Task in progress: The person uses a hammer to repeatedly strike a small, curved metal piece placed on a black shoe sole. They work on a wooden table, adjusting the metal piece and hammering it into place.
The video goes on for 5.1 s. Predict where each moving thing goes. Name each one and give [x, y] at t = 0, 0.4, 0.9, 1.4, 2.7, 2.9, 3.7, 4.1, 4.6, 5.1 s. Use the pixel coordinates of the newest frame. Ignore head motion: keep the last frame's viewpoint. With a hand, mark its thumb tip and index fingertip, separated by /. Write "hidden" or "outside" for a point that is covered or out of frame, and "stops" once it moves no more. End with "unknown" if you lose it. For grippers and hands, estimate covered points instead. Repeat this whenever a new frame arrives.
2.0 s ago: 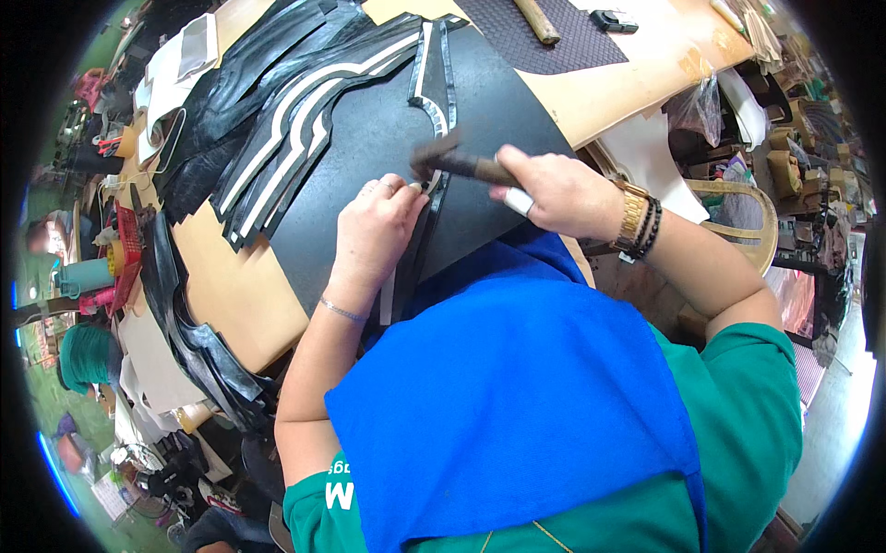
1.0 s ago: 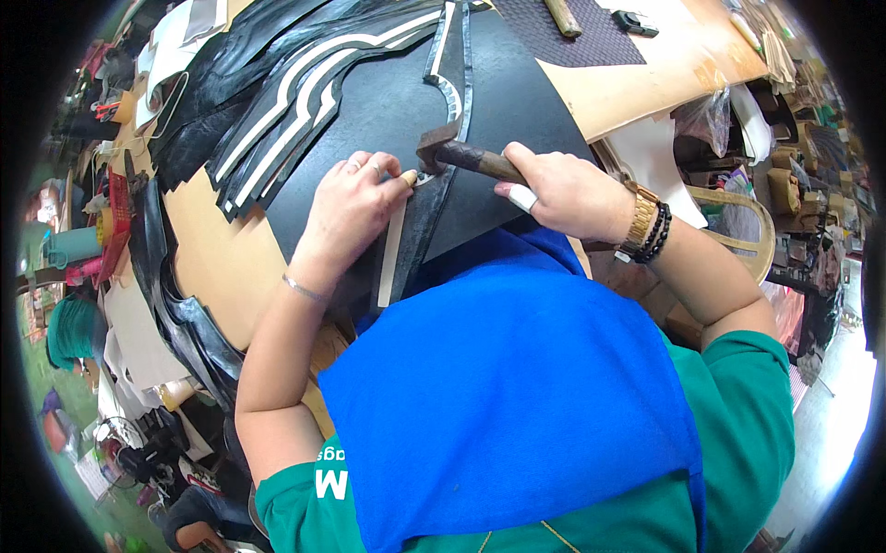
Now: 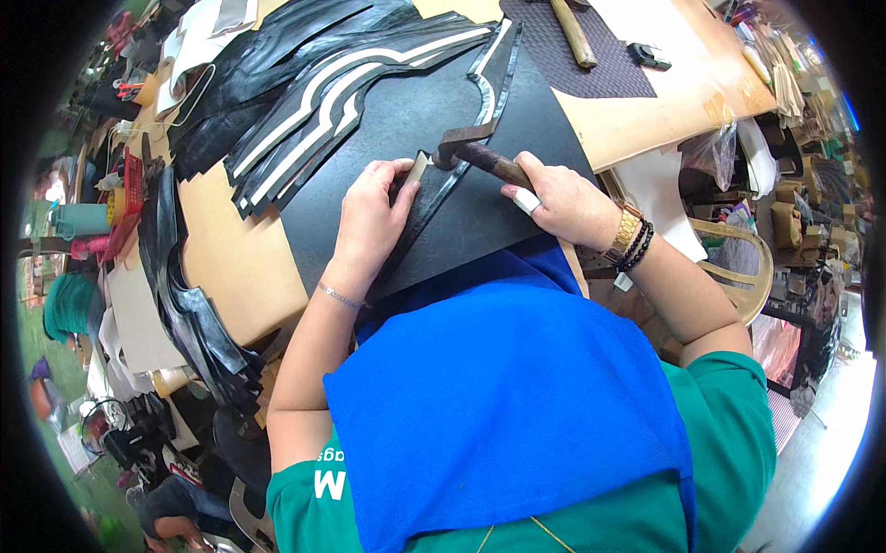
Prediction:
dark-handled cobbler's hammer: [485, 158] [457, 144] [441, 164] [428, 191] [524, 119] [519, 122] [518, 126] [547, 101] [572, 110] [559, 105]
curved black leather piece with white strip: [471, 149] [470, 143] [460, 149] [453, 160] [154, 239] [173, 299] [162, 270] stops
curved black leather piece with white strip: [325, 66] [325, 66] [325, 66] [325, 66] [325, 66] [325, 66] [339, 55] [373, 162] [414, 182] [444, 184]
left hand: [414, 186]/[411, 168] [410, 195]/[409, 173] [394, 229]/[391, 207] [379, 254]/[377, 241] [164, 273]/[161, 259] [169, 319]/[163, 316] [296, 110]/[274, 110] [453, 186]/[475, 193] [501, 183]/[482, 136] [489, 109]/[474, 96]
right hand: [506, 189]/[525, 177] [478, 167]/[496, 150] [465, 189]/[477, 166] [458, 221]/[470, 195] [542, 147]/[554, 142] [534, 151]/[548, 145] [533, 153]/[555, 149] [557, 134]/[570, 133] [581, 141]/[596, 139] [569, 135]/[583, 132]

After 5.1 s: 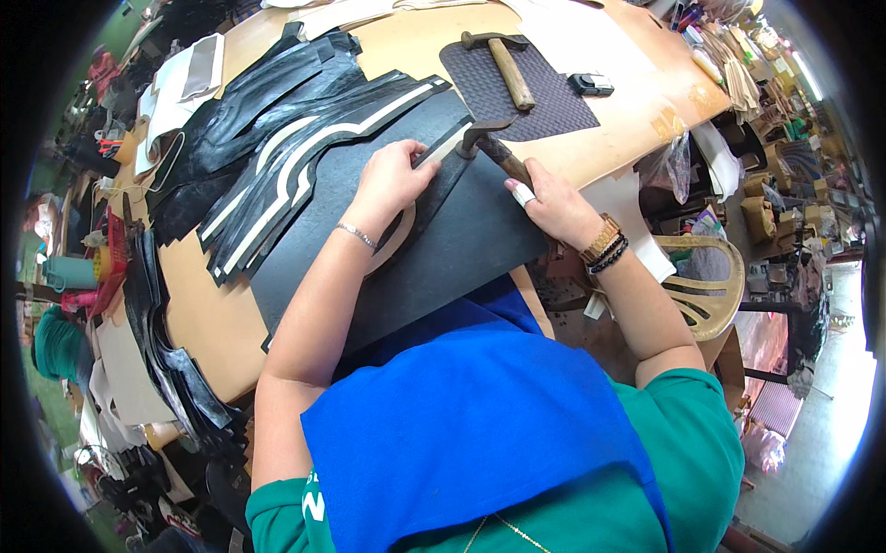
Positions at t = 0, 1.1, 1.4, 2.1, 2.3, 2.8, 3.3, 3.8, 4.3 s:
dark-handled cobbler's hammer: [500, 153] [469, 143] [462, 140] [436, 172] [463, 163] [464, 168] [452, 174] [438, 163] [437, 178]
curved black leather piece with white strip: [399, 242] [405, 237] [405, 247] [401, 250] [394, 231] [390, 222] [389, 230] stops
left hand: [434, 166]/[421, 154] [427, 181]/[425, 170] [410, 192]/[412, 178] [412, 249]/[397, 219] [387, 245]/[378, 216] [414, 207]/[396, 194] [410, 203]/[401, 204] [413, 203]/[403, 205] [404, 215]/[396, 206]
right hand: [511, 182]/[527, 176] [485, 168]/[499, 155] [477, 172]/[492, 162] [461, 193]/[473, 180] [477, 189]/[492, 180] [480, 199]/[496, 189] [475, 200]/[491, 184] [460, 189]/[468, 168] [459, 201]/[471, 180]

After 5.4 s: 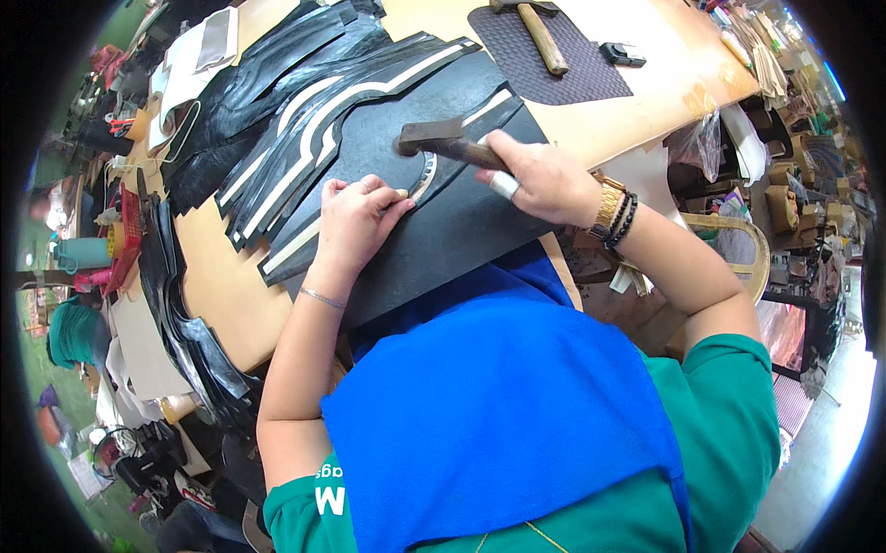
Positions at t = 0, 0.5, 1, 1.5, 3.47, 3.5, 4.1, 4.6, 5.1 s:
dark-handled cobbler's hammer: [461, 148] [485, 132] [473, 148] [485, 165] [451, 206] [450, 206] [438, 208] [426, 170] [443, 171]
curved black leather piece with white strip: [411, 205] [437, 184] [431, 196] [430, 197] [431, 198] [431, 198] [432, 203] [430, 158] [425, 148]
left hand: [407, 204]/[397, 203] [440, 184]/[428, 177] [426, 205]/[418, 191] [425, 211]/[415, 202] [392, 233]/[392, 230] [392, 233]/[392, 229] [390, 272]/[372, 260] [385, 223]/[359, 202] [376, 200]/[368, 189]
right hand: [481, 175]/[494, 156] [508, 159]/[524, 145] [495, 179]/[511, 161] [505, 190]/[520, 172] [483, 237]/[497, 216] [483, 237]/[497, 216] [463, 230]/[480, 208] [453, 197]/[465, 174] [470, 200]/[486, 182]

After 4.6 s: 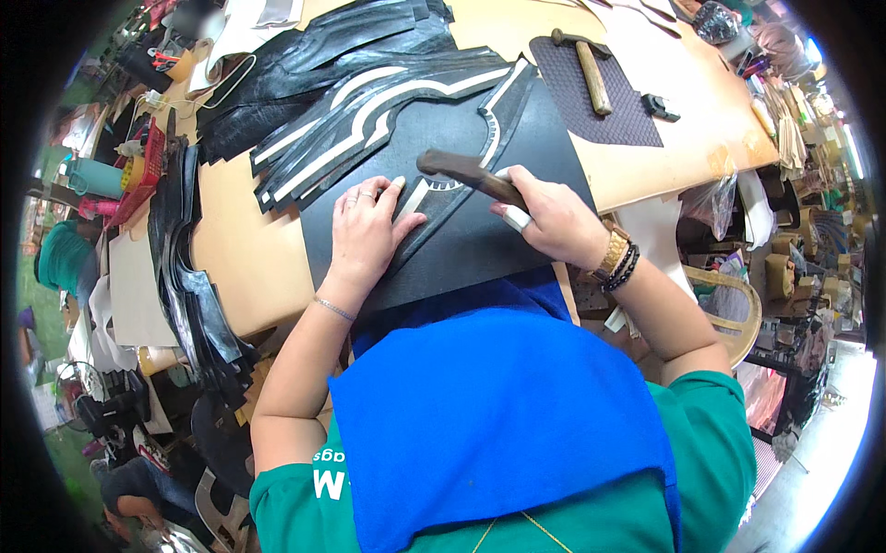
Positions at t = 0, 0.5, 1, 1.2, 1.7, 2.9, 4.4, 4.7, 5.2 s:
dark-handled cobbler's hammer: [475, 176] [487, 182] [454, 147] [450, 172] [428, 199] [535, 157] [523, 156] [582, 139] [566, 184]
curved black leather piece with white strip: [480, 166] [479, 155] [475, 157] [472, 158] [464, 173] [189, 208] [178, 237] stops
curved black leather piece with white strip: [385, 91] [385, 91] [385, 91] [385, 91] [385, 91] [385, 91] [294, 94] [418, 257] [426, 235]
left hand: [420, 218]/[400, 192] [416, 194]/[410, 182] [409, 216]/[407, 195] [402, 226]/[398, 208] [388, 257]/[384, 241] [192, 231]/[188, 214] [283, 127]/[292, 111] [514, 296]/[521, 267] [503, 200]/[493, 165]
right hand: [495, 207]/[510, 188] [508, 214]/[524, 201] [472, 183]/[486, 166] [470, 207]/[482, 187] [455, 230]/[467, 207] [547, 186]/[552, 186] [536, 189]/[547, 189] [576, 170]/[579, 173] [576, 219]/[592, 211]

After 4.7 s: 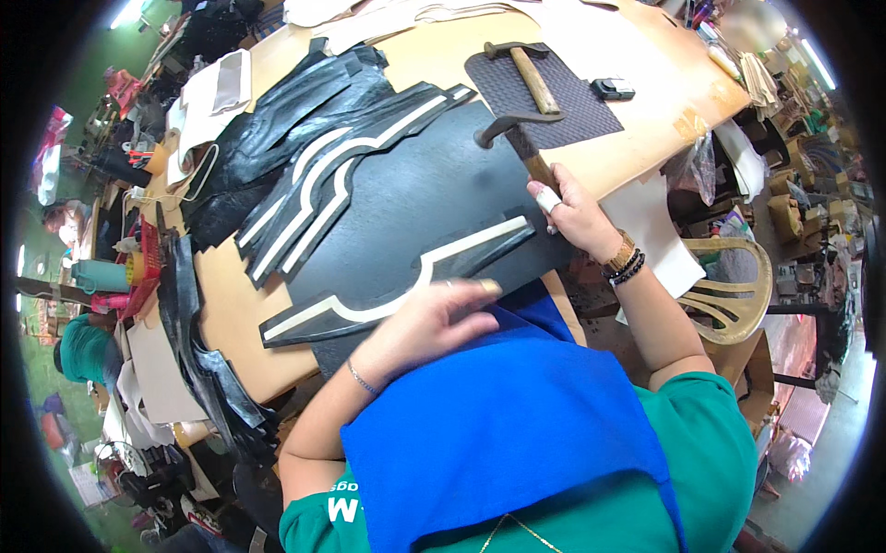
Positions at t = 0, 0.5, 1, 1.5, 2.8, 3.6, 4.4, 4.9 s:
dark-handled cobbler's hammer: [526, 149] [523, 199] [527, 192] [504, 188] [470, 217] [481, 214] [483, 209] [471, 205]
curved black leather piece with white strip: [397, 307] [407, 282] [411, 279] [412, 281] [405, 290] [398, 285] [402, 270] [404, 269]
left hand: [490, 325]/[494, 294] [466, 232]/[449, 201] [468, 214]/[468, 202] [446, 227]/[450, 215] [418, 296]/[399, 272] [407, 264]/[390, 265] [428, 243]/[417, 234] [431, 241]/[424, 244]
right hand: [528, 183]/[534, 183] [541, 231]/[558, 217] [539, 224]/[556, 210] [524, 220]/[535, 202] [496, 243]/[511, 227] [502, 244]/[518, 233] [502, 237]/[519, 223] [494, 231]/[507, 211]

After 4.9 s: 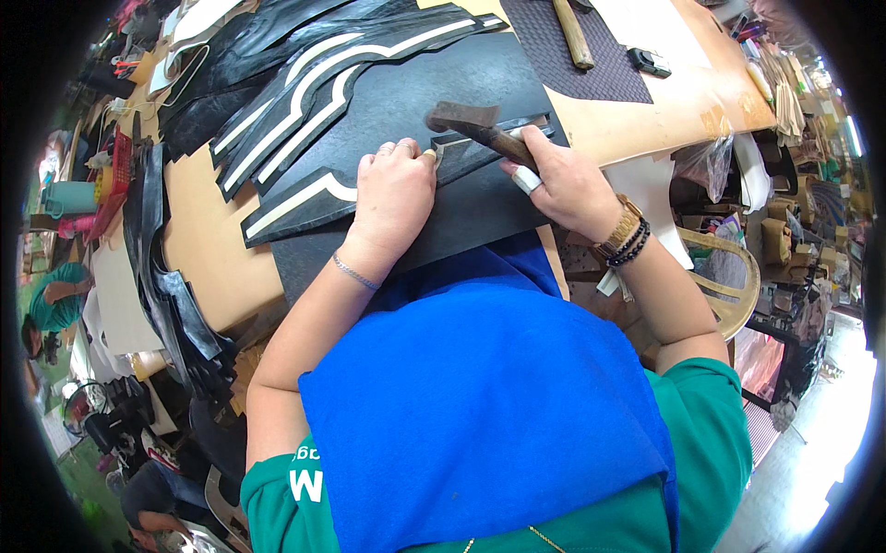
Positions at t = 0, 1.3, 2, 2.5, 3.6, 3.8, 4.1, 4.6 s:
dark-handled cobbler's hammer: [487, 134] [473, 133] [471, 147] [492, 121] [509, 129] [499, 141] [497, 142] [485, 157]
curved black leather piece with white strip: [397, 191] [392, 193] [392, 193] [416, 183] [447, 171] [442, 172] stops
left hand: [433, 165]/[423, 167] [428, 182]/[418, 179] [427, 178]/[415, 172] [434, 171]/[427, 162] [449, 173]/[439, 163] [442, 181]/[433, 171] [435, 186]/[427, 177] [423, 196]/[416, 185]
right hand: [508, 167]/[525, 149] [497, 166]/[511, 144] [499, 174]/[511, 152] [517, 152]/[534, 136] [531, 163]/[545, 147] [520, 176]/[533, 158] [521, 175]/[535, 157] [506, 194]/[523, 174]

